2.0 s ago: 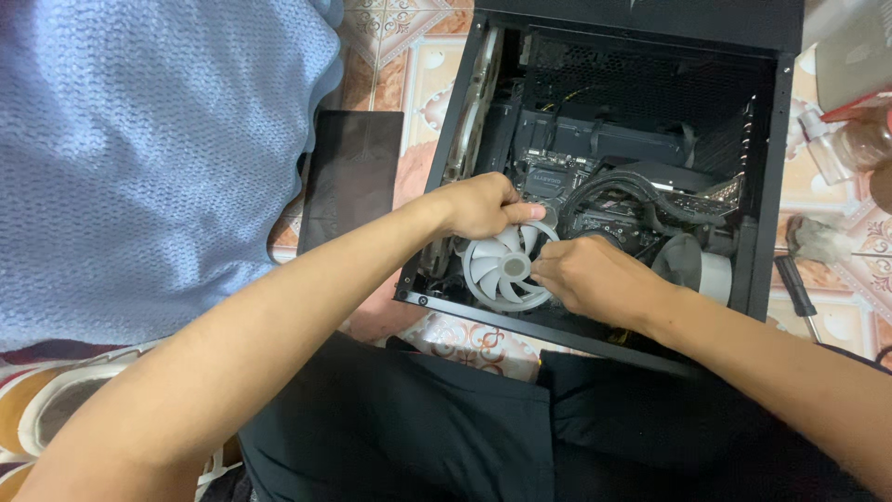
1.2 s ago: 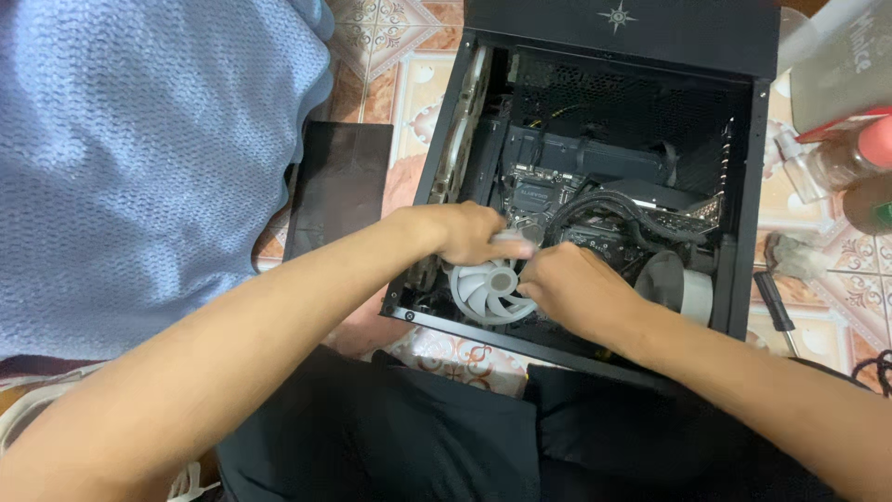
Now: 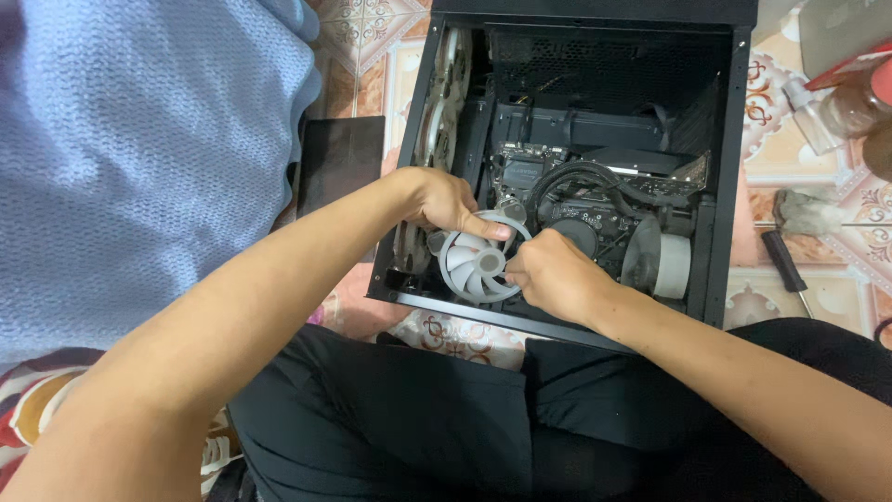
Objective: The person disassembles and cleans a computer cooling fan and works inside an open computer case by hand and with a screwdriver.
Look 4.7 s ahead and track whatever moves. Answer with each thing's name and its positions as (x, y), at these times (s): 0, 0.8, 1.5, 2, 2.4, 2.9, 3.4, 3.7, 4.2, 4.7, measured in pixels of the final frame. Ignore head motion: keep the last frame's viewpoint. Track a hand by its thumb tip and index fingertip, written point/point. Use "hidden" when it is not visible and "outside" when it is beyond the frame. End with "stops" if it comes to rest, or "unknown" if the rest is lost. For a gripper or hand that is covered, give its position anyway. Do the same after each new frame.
left hand: (509, 231)/(473, 227) (505, 220)/(478, 230) (506, 234)/(472, 231) (478, 228)/(464, 237) (474, 226)/(467, 241) stops
right hand: (516, 273)/(521, 288) (515, 282)/(539, 294) (514, 265)/(539, 284) (496, 250)/(493, 268) (492, 234)/(493, 255) (485, 218)/(491, 257) (493, 231)/(488, 280) (500, 230)/(494, 279) (500, 234)/(505, 270) (502, 232)/(503, 274)

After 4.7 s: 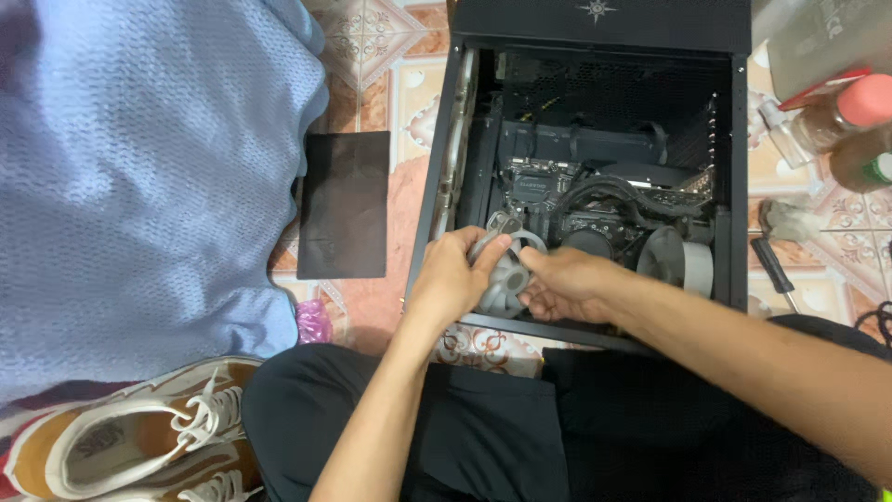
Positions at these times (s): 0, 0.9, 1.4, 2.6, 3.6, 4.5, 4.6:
white fan blade rotor: (510, 279) (513, 281) (511, 284) (627, 289) (540, 249) (546, 246) (546, 244)
round white fan frame: (509, 261) (513, 265) (511, 269) (526, 277) (515, 286) stops
left hand: (505, 239)/(500, 248) (507, 243)/(485, 283) (507, 242)/(488, 279) (508, 255)/(489, 229) (529, 263)/(494, 187) (535, 257)/(506, 200) (535, 258)/(506, 199)
right hand: (518, 249)/(519, 290) (525, 248)/(511, 298) (519, 253)/(511, 300) (666, 273)/(642, 262) (606, 249)/(603, 182) (584, 275)/(594, 242) (582, 279)/(597, 239)

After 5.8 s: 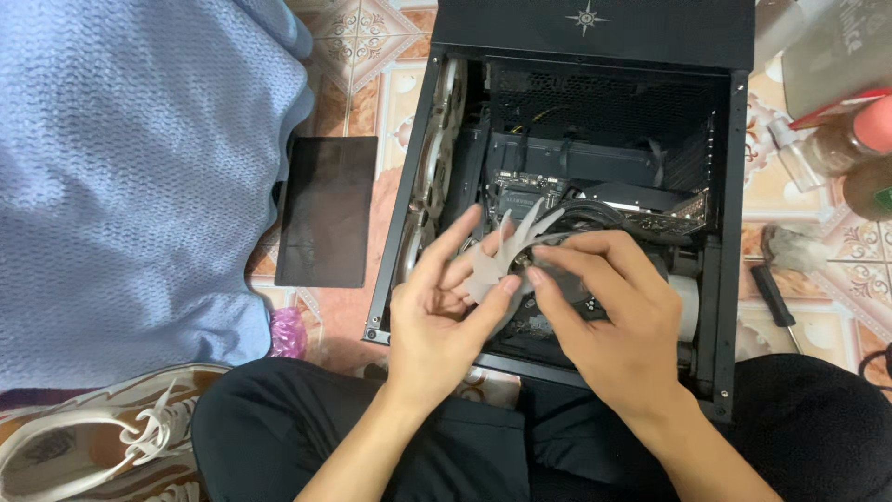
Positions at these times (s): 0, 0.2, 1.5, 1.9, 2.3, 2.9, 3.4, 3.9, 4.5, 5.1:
white fan blade rotor: (511, 254) (515, 255) (434, 222) (431, 219) (433, 220) (424, 215) (425, 220) (409, 211) (420, 222) (415, 220)
left hand: (510, 286)/(477, 211) (517, 289)/(500, 225) (439, 244)/(423, 200) (435, 245)/(416, 196) (439, 246)/(425, 204) (431, 245)/(408, 203) (427, 249)/(405, 210) (423, 242)/(392, 197) (427, 247)/(400, 201) (417, 238)/(383, 189)
right hand: (539, 268)/(538, 252) (535, 264)/(537, 255) (452, 236)/(464, 234) (450, 237)/(453, 216) (452, 236)/(460, 225) (441, 231)/(451, 220) (436, 230)/(446, 222) (431, 228)/(428, 214) (436, 227)/(441, 221) (443, 220)/(448, 228)

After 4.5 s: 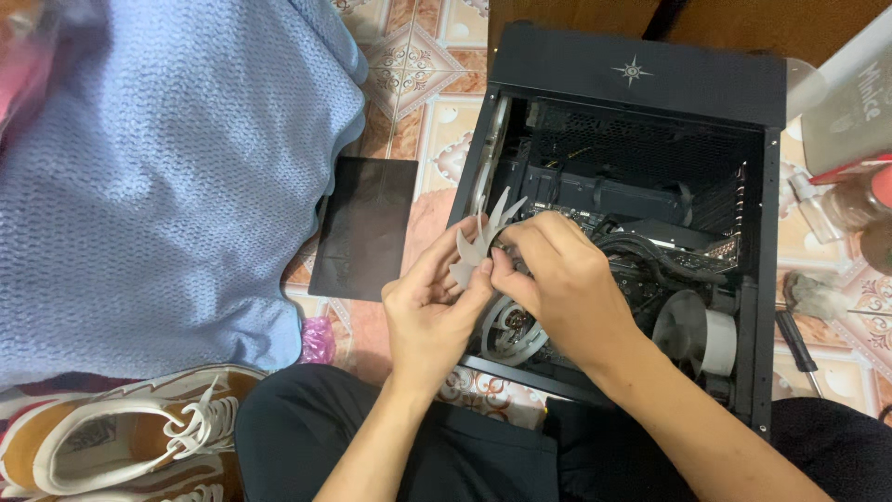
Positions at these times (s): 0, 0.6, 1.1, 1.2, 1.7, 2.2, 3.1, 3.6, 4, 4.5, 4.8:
white fan blade rotor: (485, 241) (479, 239) (488, 243) (487, 244) (402, 210) (368, 253) (395, 270) stops
round white fan frame: (514, 325) (514, 325) (514, 325) (514, 325) (514, 325) (526, 318) (524, 308) (537, 315) (548, 319) (555, 320) (567, 317)
left hand: (488, 265)/(468, 220) (477, 256)/(450, 208) (497, 269)/(472, 218) (497, 268)/(473, 217) (391, 221)/(386, 209) (373, 247)/(340, 244) (508, 332)/(512, 313) (528, 291)/(533, 289) (522, 349)/(533, 315) (533, 341)/(534, 309) (531, 325)/(544, 290)
right hand: (497, 247)/(502, 242) (506, 241)/(507, 249) (504, 253)/(504, 245) (504, 253)/(505, 249) (575, 328)/(597, 349) (565, 299)/(556, 278) (553, 324)/(552, 292) (573, 318)/(576, 284) (582, 317)/(586, 311) (582, 319)/(587, 315) (575, 315)/(572, 293)

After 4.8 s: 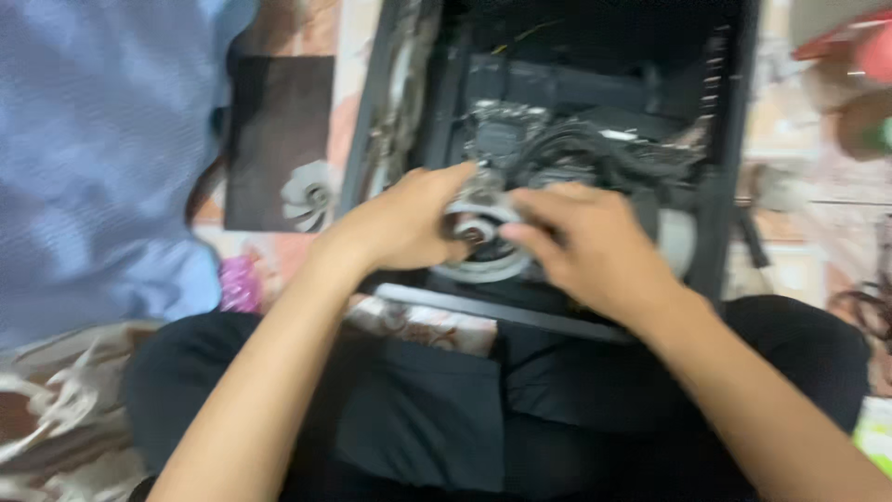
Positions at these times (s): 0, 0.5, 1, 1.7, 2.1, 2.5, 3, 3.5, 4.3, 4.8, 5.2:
round white fan frame: (481, 234) (487, 242) (471, 242) (462, 233) stops
left hand: (462, 247)/(475, 205) (485, 251)/(469, 224) (461, 225)/(456, 207) (443, 221)/(446, 205) (440, 223)/(448, 198) (443, 224)/(452, 204) (443, 227)/(451, 215) (441, 221)/(446, 212) (450, 228)/(449, 205) (444, 226)/(452, 210) (450, 231)/(443, 216)
right hand: (507, 231)/(506, 205) (740, 249)/(751, 253) (715, 242)/(717, 241) (487, 266)/(505, 268) (483, 258)/(490, 265) (489, 266)/(496, 275) (486, 259)/(495, 269) (488, 261)/(500, 273) (491, 261)/(491, 268) (492, 258)/(488, 262) (498, 265)/(491, 268)

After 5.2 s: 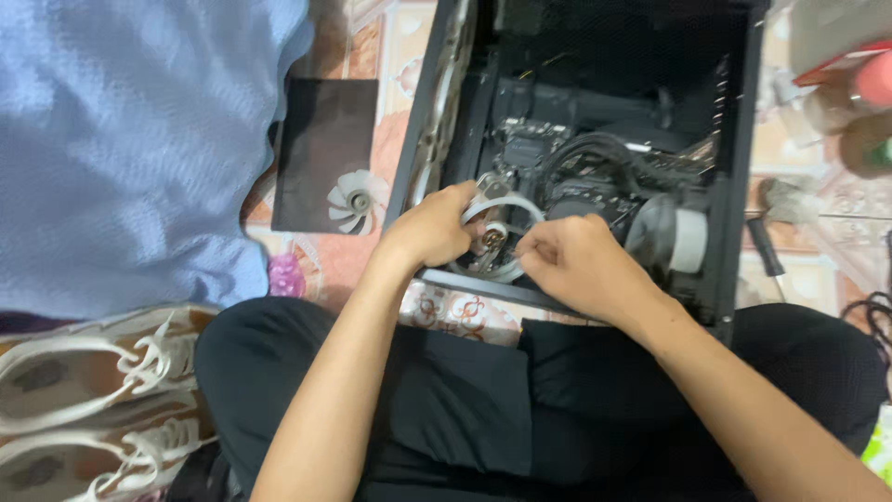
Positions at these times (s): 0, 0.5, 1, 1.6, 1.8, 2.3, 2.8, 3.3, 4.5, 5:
white fan blade rotor: (358, 202) (358, 202) (358, 202) (358, 202) (358, 202) (358, 202) (370, 199) (283, 119) (557, 331) (575, 334)
small thin metal tool: (517, 231) outside (835, 197) hidden hidden hidden hidden hidden hidden hidden
left hand: (485, 229)/(478, 217) (496, 240)/(491, 165) (439, 145)/(419, 92) (228, 154)/(212, 144) (219, 153)/(212, 146) (287, 174)/(292, 160) (361, 207)/(360, 198) (282, 136)/(286, 130) (549, 375)/(548, 348) (574, 403)/(564, 364)
right hand: (530, 256)/(523, 260) (869, 207)/(871, 212) (800, 231)/(774, 209) (733, 234)/(732, 241) (738, 250)/(744, 268) (735, 249)/(732, 253) (738, 277)/(735, 262) outside (624, 401)/(651, 387) (577, 399)/(618, 412)

